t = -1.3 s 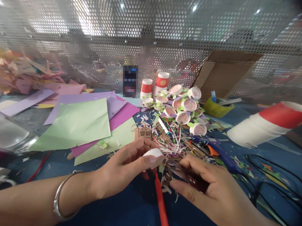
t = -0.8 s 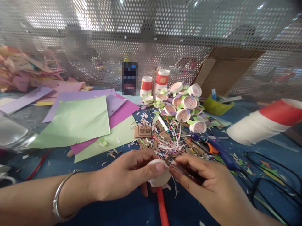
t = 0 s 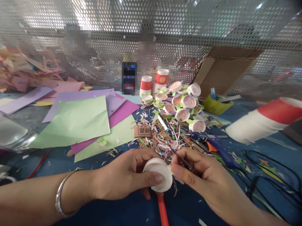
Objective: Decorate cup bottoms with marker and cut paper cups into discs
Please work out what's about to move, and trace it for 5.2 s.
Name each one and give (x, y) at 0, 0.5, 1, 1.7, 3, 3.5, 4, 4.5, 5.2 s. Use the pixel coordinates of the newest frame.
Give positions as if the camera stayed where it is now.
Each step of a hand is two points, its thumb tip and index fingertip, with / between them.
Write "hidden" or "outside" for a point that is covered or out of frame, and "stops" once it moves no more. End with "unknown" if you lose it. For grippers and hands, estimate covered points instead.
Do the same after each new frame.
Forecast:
white paper cup bottom: (157, 174) (154, 158) (157, 167) (157, 167) (149, 159) (148, 166) (148, 171) stops
small dark red scissors: (182, 160) (181, 167) (181, 172) (184, 171) (175, 163) (176, 166) (176, 169) (175, 169) (174, 172)
left hand: (171, 178)/(166, 176) (163, 163)/(163, 160) (165, 174)/(166, 170) (165, 176)/(166, 175) (159, 178)/(161, 151) (160, 180)/(164, 157) (168, 190)/(160, 161) (165, 194)/(161, 163) (165, 196)/(160, 168)
right hand: (170, 166)/(173, 172) (172, 171)/(169, 171) (171, 176)/(173, 179) (174, 175)/(178, 183) (166, 163)/(170, 177) (166, 166)/(171, 181) (166, 171)/(173, 188) (164, 169)/(172, 186) (164, 171)/(168, 188)

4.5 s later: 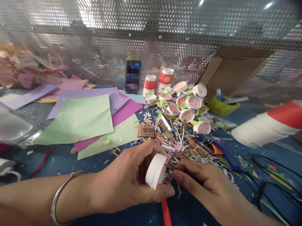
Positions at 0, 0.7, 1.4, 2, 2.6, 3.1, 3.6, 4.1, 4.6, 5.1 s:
white paper cup bottom: (154, 171) (155, 172) (153, 170) (154, 156) (157, 172) (158, 177) (158, 179) (153, 163) (154, 164) (158, 172)
small dark red scissors: (180, 171) (179, 175) (181, 175) (180, 164) (187, 172) (187, 173) (187, 175) (181, 161) (180, 170) (180, 173)
left hand: (172, 197)/(166, 164) (171, 199)/(165, 170) (178, 202)/(164, 167) (174, 173)/(165, 153) (173, 203)/(170, 172) (177, 208)/(171, 168) (177, 204)/(168, 172) (167, 162)/(158, 152) (167, 168)/(158, 158) (168, 168)/(158, 165)
right hand: (170, 171)/(177, 189) (170, 173)/(172, 190) (171, 173)/(182, 194) (177, 165)/(183, 181) (170, 172)/(179, 183) (172, 174)/(178, 183) (170, 176)/(176, 183) (177, 163)/(173, 169) (171, 173)/(171, 178) (172, 176)/(175, 184)

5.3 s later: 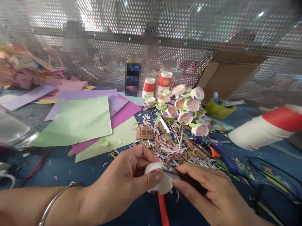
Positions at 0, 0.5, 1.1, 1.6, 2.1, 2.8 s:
white paper cup bottom: (158, 176) (158, 179) (157, 182) (157, 183) (157, 183) (158, 192)
left hand: (167, 173)/(157, 169) (170, 173)/(156, 169) (170, 177)/(156, 169) (171, 176)/(158, 170) (170, 172)/(160, 171) (174, 184)/(164, 181)
right hand: (172, 179)/(176, 187) (172, 176)/(177, 191) (172, 178)/(177, 192) (172, 178)/(180, 193) (173, 177)/(181, 193) (168, 179)/(176, 188)

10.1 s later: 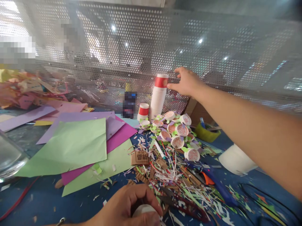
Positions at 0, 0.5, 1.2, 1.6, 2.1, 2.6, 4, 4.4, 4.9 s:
white paper cup bottom: (145, 215) (137, 199) (139, 192) (142, 194) (147, 204) (148, 213) (148, 212) (151, 217) (154, 223)
small dark red scissors: (182, 206) (182, 206) (181, 207) (185, 197) (176, 193) (169, 206) (179, 213) (176, 214) (179, 219)
left hand: (166, 220)/(159, 220) (151, 181)/(144, 185) (155, 191)/(147, 175) (157, 194)/(146, 179) (160, 210)/(152, 194) (162, 222)/(153, 203) (160, 208)/(147, 195) (164, 217)/(148, 201) (165, 220)/(151, 204)
right hand: (167, 86)/(173, 74) (190, 208)/(193, 219) (187, 209)/(184, 214) (187, 201)/(188, 206) (170, 195)/(168, 191) (160, 212)/(161, 219) (168, 218)/(171, 215) (169, 222)/(170, 218) outside/(172, 223)

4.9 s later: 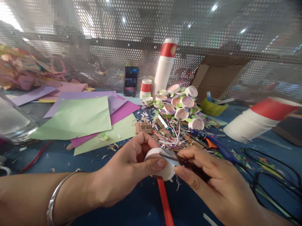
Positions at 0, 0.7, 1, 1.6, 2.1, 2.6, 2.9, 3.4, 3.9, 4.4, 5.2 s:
white paper cup bottom: (159, 163) (162, 168) (164, 172) (162, 154) (163, 161) (160, 169) (161, 170) (162, 170) (159, 166) (143, 168) (131, 171)
white paper cup bottom with red edge: hidden hidden hidden hidden (167, 163) (169, 171) (170, 172) (171, 172) (178, 166) (177, 175) (173, 181)
small dark red scissors: (183, 163) (181, 151) (186, 147) (197, 147) (188, 157) (186, 161) (187, 163) (188, 164) (195, 158) (192, 165) (184, 168)
left hand: (170, 158)/(156, 151) (176, 168)/(164, 160) (178, 166)/(167, 162) (171, 163)/(167, 142) (177, 184)/(169, 152) (178, 196)/(170, 161) (181, 199)/(170, 163) (182, 200)/(169, 162) (174, 191)/(164, 155) (150, 176)/(154, 161) (122, 112)/(123, 109)
right hand: (175, 167)/(176, 167) (177, 156)/(173, 155) (176, 154)/(175, 159) (183, 144)/(183, 149) (174, 155)/(175, 161) (172, 160)/(175, 169) (171, 162)/(173, 170) (171, 162)/(174, 171) (179, 157)/(184, 167) (178, 167)/(187, 176) (178, 173)/(186, 180)

